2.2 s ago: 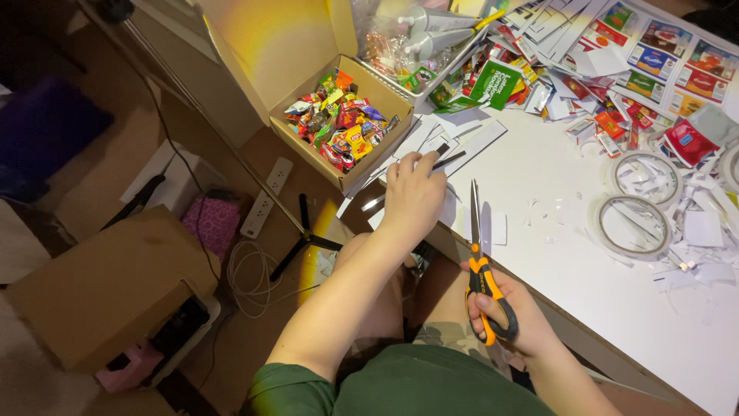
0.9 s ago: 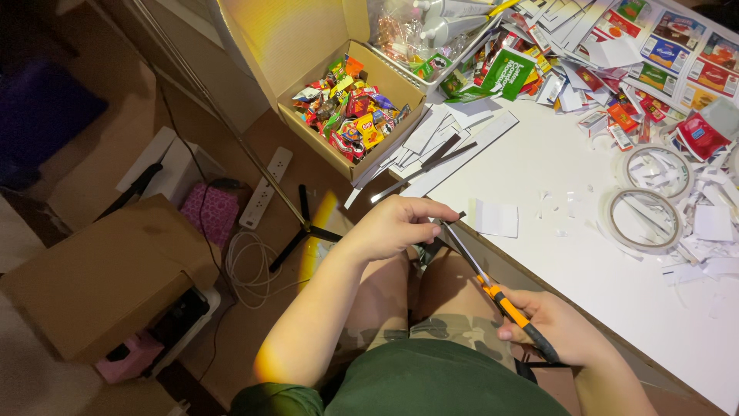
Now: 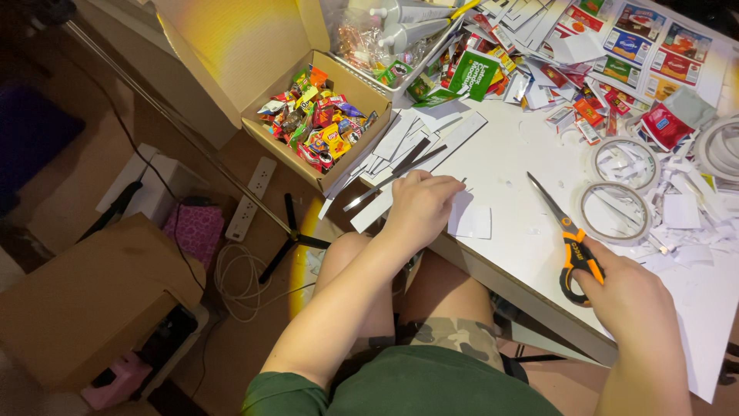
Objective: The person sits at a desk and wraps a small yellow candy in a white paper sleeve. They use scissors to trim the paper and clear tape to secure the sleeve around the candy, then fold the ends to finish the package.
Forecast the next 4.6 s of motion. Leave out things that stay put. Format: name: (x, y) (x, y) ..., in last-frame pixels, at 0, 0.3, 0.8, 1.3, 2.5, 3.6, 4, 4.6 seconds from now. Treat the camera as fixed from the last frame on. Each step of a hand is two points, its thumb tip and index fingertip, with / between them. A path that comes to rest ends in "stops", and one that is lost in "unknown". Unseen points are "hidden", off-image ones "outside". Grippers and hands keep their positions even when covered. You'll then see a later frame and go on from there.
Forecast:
small black strip: (446, 203) (453, 196) (482, 232) (480, 234) (475, 242) (473, 248) (465, 246) (472, 247)
left hand: (449, 195)/(461, 191) (451, 207)/(450, 194) (478, 229)/(480, 219) (474, 246)/(476, 234) (471, 246)/(473, 241) (462, 250)/(464, 237) (454, 249)/(455, 234) (465, 258)/(468, 241)
right hand: (582, 273)/(586, 240) (586, 266)/(589, 235) (488, 228)/(482, 222) (481, 243)/(484, 238) (476, 239)/(477, 250) (501, 245)/(504, 250) (506, 245)/(503, 242) (478, 250)/(480, 244)

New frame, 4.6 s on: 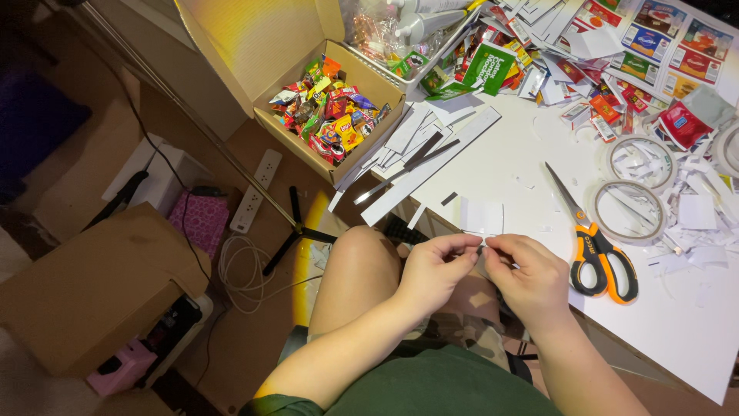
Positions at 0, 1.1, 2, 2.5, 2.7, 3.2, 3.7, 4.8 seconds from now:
small black strip: (482, 244) (480, 246) (480, 253) (455, 242) (451, 239) hidden hidden hidden
small black strip: (449, 199) (449, 199) (449, 199) (449, 199) (449, 199) (458, 213) (468, 228) (466, 243)
left hand: (475, 255)/(478, 237) (472, 256)/(478, 243) (474, 259)/(479, 247) (452, 247)/(456, 241) (449, 243)/(448, 239) (436, 240)/(446, 234) (459, 233)/(461, 228) (465, 247)/(465, 252)
right hand: (488, 247)/(490, 241) (484, 255)/(486, 248) (485, 255)/(485, 252) (503, 230)/(497, 229) (478, 209)/(477, 204) (443, 216)/(450, 216) (484, 223)/(480, 221) (470, 247)/(471, 247)

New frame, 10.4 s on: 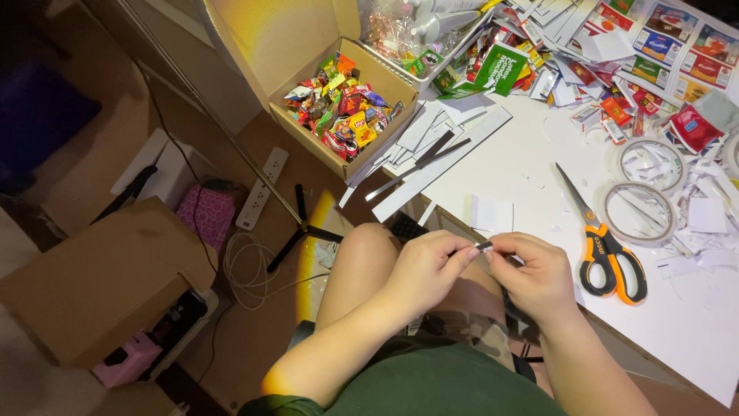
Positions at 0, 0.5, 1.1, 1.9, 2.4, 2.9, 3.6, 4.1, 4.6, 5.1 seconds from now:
left hand: (472, 248)/(474, 252) (472, 254)/(474, 258) (469, 248)/(472, 246) (467, 243)/(475, 235) (474, 247)/(480, 241) (477, 250)/(481, 241) (477, 254)/(482, 246) (478, 255)/(483, 247) (477, 258)/(483, 249) (479, 259)/(485, 253)
right hand: (487, 252)/(485, 252) (506, 246)/(506, 240) (503, 250)/(501, 248) (640, 202)/(642, 197) (637, 209)/(645, 200) (628, 209)/(628, 194) (630, 201)/(643, 202) (633, 201)/(631, 202) (639, 202)/(637, 210) (609, 219)/(622, 196)

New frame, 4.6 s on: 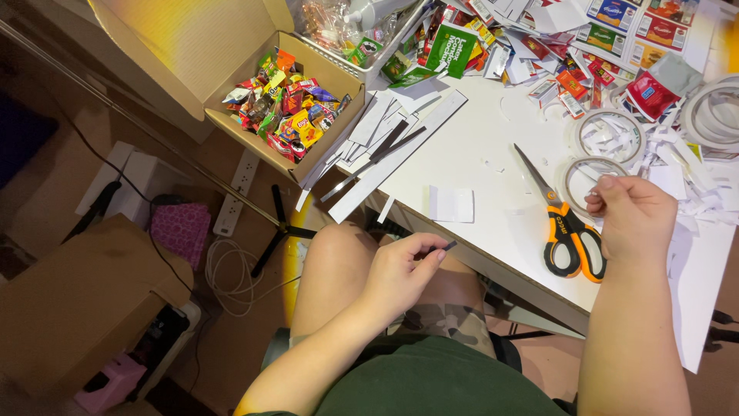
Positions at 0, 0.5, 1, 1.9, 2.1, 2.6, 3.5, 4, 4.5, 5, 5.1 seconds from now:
small black strip: (449, 245) (452, 248) (451, 249) (453, 251) (452, 249) (462, 261) (477, 222) (481, 222) (482, 229) (483, 236) (481, 236)
small folded white paper sleeve: (451, 205) (451, 205) (451, 205) (451, 205) (451, 205) (451, 205) (450, 195) (441, 179) stops
left hand: (441, 253)/(447, 243) (443, 255)/(449, 247) (442, 256)/(449, 248) (443, 257)/(449, 249) (443, 259)/(446, 239) (457, 262)/(456, 252) (456, 248)/(450, 244) (458, 222)/(452, 221) (431, 232)/(438, 222) (439, 242)/(445, 232) (440, 243)/(445, 233)
right hand: (603, 178)/(601, 186) (573, 198)/(584, 174) (584, 191)/(589, 186) (597, 178)/(605, 173) (602, 180)/(608, 173) (472, 260)/(467, 256) (480, 209)/(466, 209) (482, 253)/(487, 227) (478, 249)/(473, 246) (491, 239)/(493, 220) (489, 238)/(492, 217)

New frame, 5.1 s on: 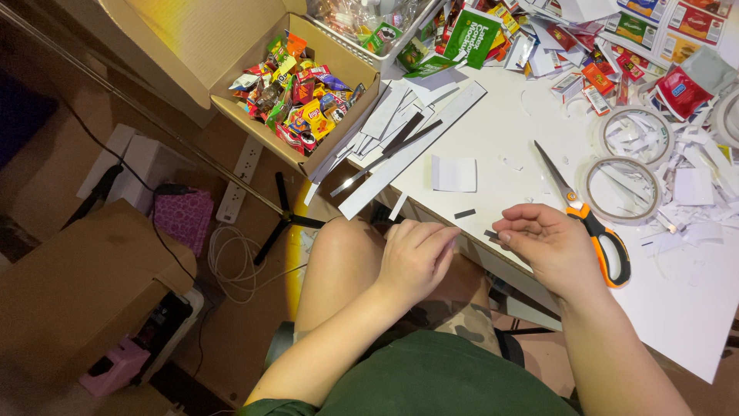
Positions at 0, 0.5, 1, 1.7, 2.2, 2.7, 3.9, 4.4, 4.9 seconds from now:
thin roll of white tape: (622, 190) (622, 190) (623, 187) (526, 221) (526, 235) (546, 200) (471, 220) (491, 210) (532, 208)
small black strip: (492, 235) (481, 220) (481, 220) (481, 220) (481, 220) (481, 220) hidden hidden hidden
left hand: (450, 242)/(457, 232) (455, 248)/(461, 240) (473, 267)/(479, 263) (493, 249)/(487, 235) (483, 249)/(477, 243) (460, 242)/(458, 234) (459, 239)/(464, 236) (463, 239)/(467, 240) (466, 244)/(470, 245)
right hand: (501, 238)/(505, 216) (509, 209)/(499, 200) (595, 198)/(586, 206) (536, 254)/(530, 243) (481, 262)/(492, 248) (491, 223)/(505, 218) (474, 241)/(476, 240) (478, 237)/(481, 232) (481, 231)/(493, 221)

